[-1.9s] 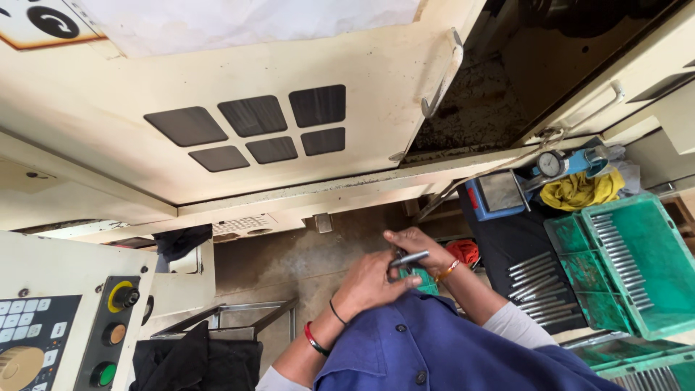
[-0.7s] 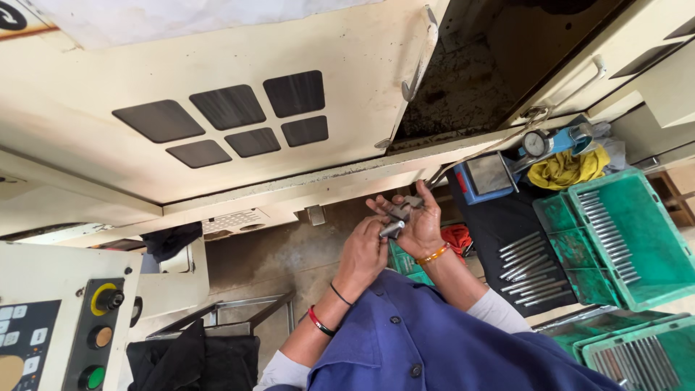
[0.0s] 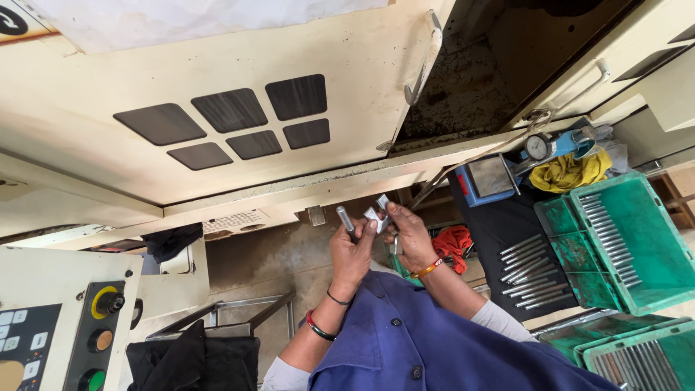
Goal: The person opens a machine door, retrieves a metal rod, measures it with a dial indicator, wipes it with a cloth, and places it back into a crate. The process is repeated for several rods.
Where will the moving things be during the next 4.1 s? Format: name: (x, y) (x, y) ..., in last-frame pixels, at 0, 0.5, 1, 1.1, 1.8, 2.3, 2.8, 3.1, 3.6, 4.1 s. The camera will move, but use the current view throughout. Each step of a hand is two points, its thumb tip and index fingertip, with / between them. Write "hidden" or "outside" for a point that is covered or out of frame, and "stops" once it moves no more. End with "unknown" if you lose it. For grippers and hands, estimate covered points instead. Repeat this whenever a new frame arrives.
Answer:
steel rod: (345, 219) (392, 224) (397, 227) (397, 228) (398, 228) (385, 244) (382, 258) (393, 250) (407, 259) (430, 278)
notched metal snap gauge: (375, 218) (393, 227) (395, 232) (395, 233) (394, 234) (386, 246) (379, 259) (388, 253) (397, 258) (415, 269)
left hand: (375, 224)/(361, 237) (377, 238)/(379, 221) (379, 240)/(383, 221) (383, 241)/(383, 225) (388, 239)/(382, 233) (382, 250)/(379, 241) (378, 268)/(372, 268) (387, 263)/(379, 260) (420, 275)/(391, 272) (440, 290)/(414, 290)
right hand: (393, 205)/(385, 212) (402, 203)/(388, 219) (398, 201)/(388, 229) (396, 202)/(393, 232) (395, 202)/(392, 233) (385, 219)/(391, 249) (378, 231)/(383, 259) (387, 221)/(385, 250) (394, 236)/(391, 254) (404, 279)/(411, 257)

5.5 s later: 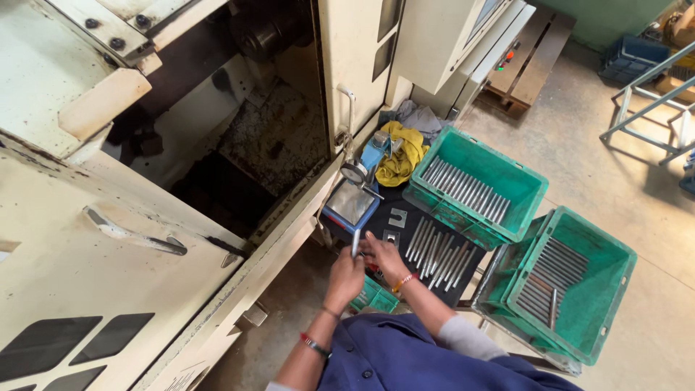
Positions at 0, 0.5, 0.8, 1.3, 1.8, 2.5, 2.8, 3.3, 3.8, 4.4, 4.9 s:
steel rod: (355, 243) (456, 169) (442, 176) hidden hidden hidden hidden hidden hidden hidden hidden
yellow cloth: (401, 154) (401, 154) (401, 154) (401, 154) (401, 154) (401, 154) (401, 154) (401, 154) (401, 154) (399, 154) (419, 127)
left hand: (361, 254)/(359, 251) (413, 234)/(419, 231) (395, 244)/(400, 239) (356, 246)/(359, 241) (188, 239)/(137, 240) (199, 218)/(176, 223) (202, 216)/(181, 218) (205, 219)/(179, 216) (207, 225)/(174, 217) (231, 269)/(196, 260) (270, 318)/(264, 311)
right hand: (368, 231)/(357, 241) (457, 158)/(453, 160) (433, 174)/(447, 176) (419, 177)/(437, 178) (430, 161)/(439, 153) (396, 255)/(414, 224) (402, 246)/(419, 230) (405, 233)/(418, 227) (403, 214)/(413, 226) (404, 164)/(407, 139) (451, 113)/(454, 111)

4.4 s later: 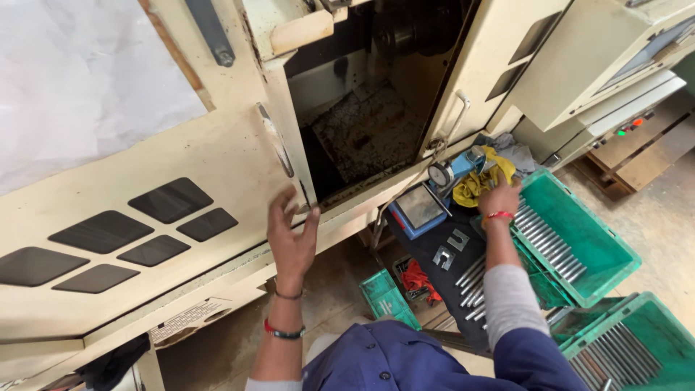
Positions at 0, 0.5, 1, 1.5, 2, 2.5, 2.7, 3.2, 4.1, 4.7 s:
steel rod: hidden hidden hidden hidden (344, 270) (347, 277) (348, 280) (352, 289) (342, 297) (331, 328)
yellow cloth: (483, 179) (515, 158) (364, 263) (321, 286) (241, 283) (314, 251) (316, 257) (313, 266) (253, 271) (320, 282)
left hand: (315, 208)/(291, 189) (320, 270)/(316, 264) (376, 275)/(373, 248) (330, 290)/(318, 274) (231, 280)/(223, 264) (311, 281)/(282, 246) (323, 294)/(316, 270) (335, 297)/(323, 283) (233, 267)/(236, 242) (278, 283)/(268, 269)
right hand: (487, 187)/(499, 166) (558, 151)/(561, 150) (412, 290)/(394, 257) (330, 307)/(323, 303) (338, 228)/(318, 217) (315, 260)/(285, 221) (329, 260)/(289, 217) (325, 252)/(283, 218) (312, 269)/(255, 250) (318, 294)/(299, 304)

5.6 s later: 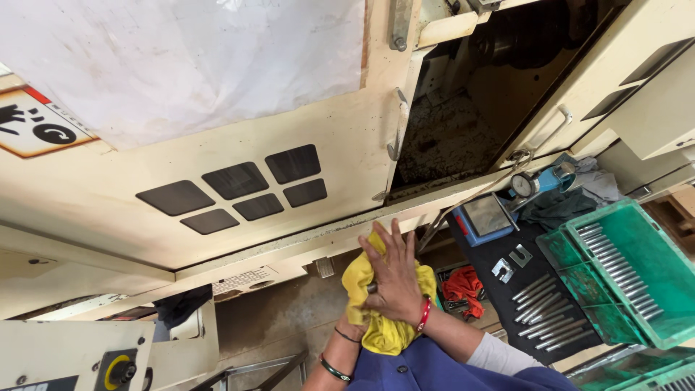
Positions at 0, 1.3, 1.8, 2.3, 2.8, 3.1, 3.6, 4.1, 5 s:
steel rod: (371, 289) (374, 296) (395, 270) (419, 270) (441, 251) (451, 267) (457, 268) (430, 307) hidden
yellow cloth: (377, 293) (381, 305) (377, 287) (365, 271) (356, 257) (382, 246) (411, 254) (403, 242) (588, 206)
left hand: (364, 278)/(376, 253) (372, 280)/(375, 266) (366, 255)/(374, 247) (348, 255)/(341, 239) (347, 250)/(331, 234) (403, 270)/(393, 231) (447, 303)/(454, 283) (397, 265)/(395, 233) (409, 269)/(394, 238)
right hand: (351, 304)/(359, 238) (370, 311)/(365, 276) (383, 279)/(386, 258) (409, 249)/(398, 248) (446, 226)/(420, 206) (429, 238)/(393, 211) (436, 239)/(400, 209) (423, 272)/(418, 261) (591, 193)/(616, 190)

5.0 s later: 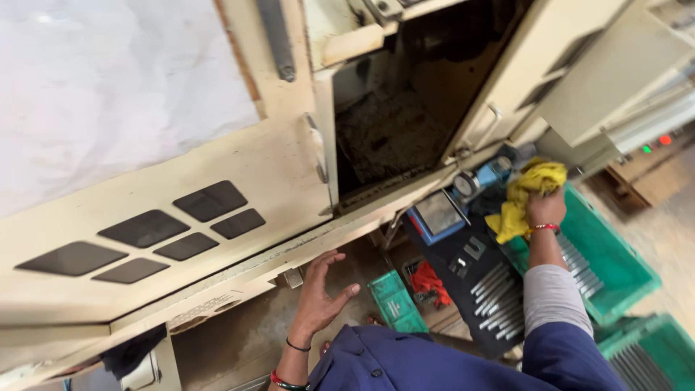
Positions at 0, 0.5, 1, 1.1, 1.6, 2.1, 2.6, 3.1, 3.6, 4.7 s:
steel rod: hidden hidden (569, 195) (536, 236) (343, 322) (379, 232) (390, 225) (395, 234) (356, 242) (196, 203)
yellow cloth: (527, 198) (509, 199) (512, 198) (512, 198) (512, 198) (512, 198) (512, 198) (512, 198) (512, 198) hidden
cream sliding machine door: (152, 168) (152, 168) (152, 168) (152, 168) (152, 168) (152, 168) (152, 168) (152, 168) (54, 210) outside
left hand: (358, 289)/(341, 257) (351, 279)/(335, 260) (326, 226)/(305, 211) (325, 198)/(298, 181) (349, 163)/(331, 164) (346, 160)/(333, 166) (348, 161)/(331, 168) (345, 164)/(328, 171) (275, 192)/(261, 199) (54, 269)/(52, 285)
right hand: (530, 182)/(552, 176) (481, 201)/(507, 193) (553, 179)/(566, 182) (572, 200)/(567, 206) (352, 300)/(351, 294) (390, 220)/(384, 218) (397, 218)/(391, 214) (400, 223)/(392, 220) (366, 229)/(360, 228) (177, 165)/(209, 167)

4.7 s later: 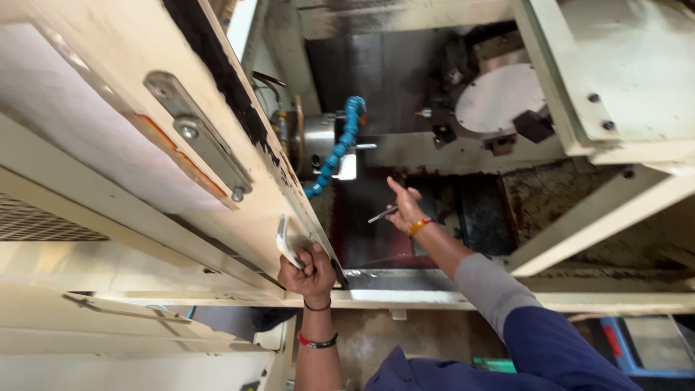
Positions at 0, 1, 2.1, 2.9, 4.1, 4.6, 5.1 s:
steel rod: (384, 214) (393, 164) (368, 145) (366, 147) hidden hidden hidden
steel rod: (366, 146) (378, 146) (365, 183) (369, 190) hidden hidden outside
cream sliding machine door: (190, 206) (149, 207) (149, 214) (146, 212) (274, 285) (299, 260) (400, 254)
left hand: (312, 242)/(306, 254) (271, 246)/(268, 257) (267, 248)/(268, 260) (268, 245)/(266, 261) (326, 238)/(307, 235) (402, 240)/(381, 233) (481, 247)/(469, 252)
right hand: (389, 176)/(405, 185) (396, 138)/(412, 133) (369, 150)/(376, 133) (369, 151)/(374, 137) outside (376, 383)/(365, 361) (598, 386)/(583, 385)

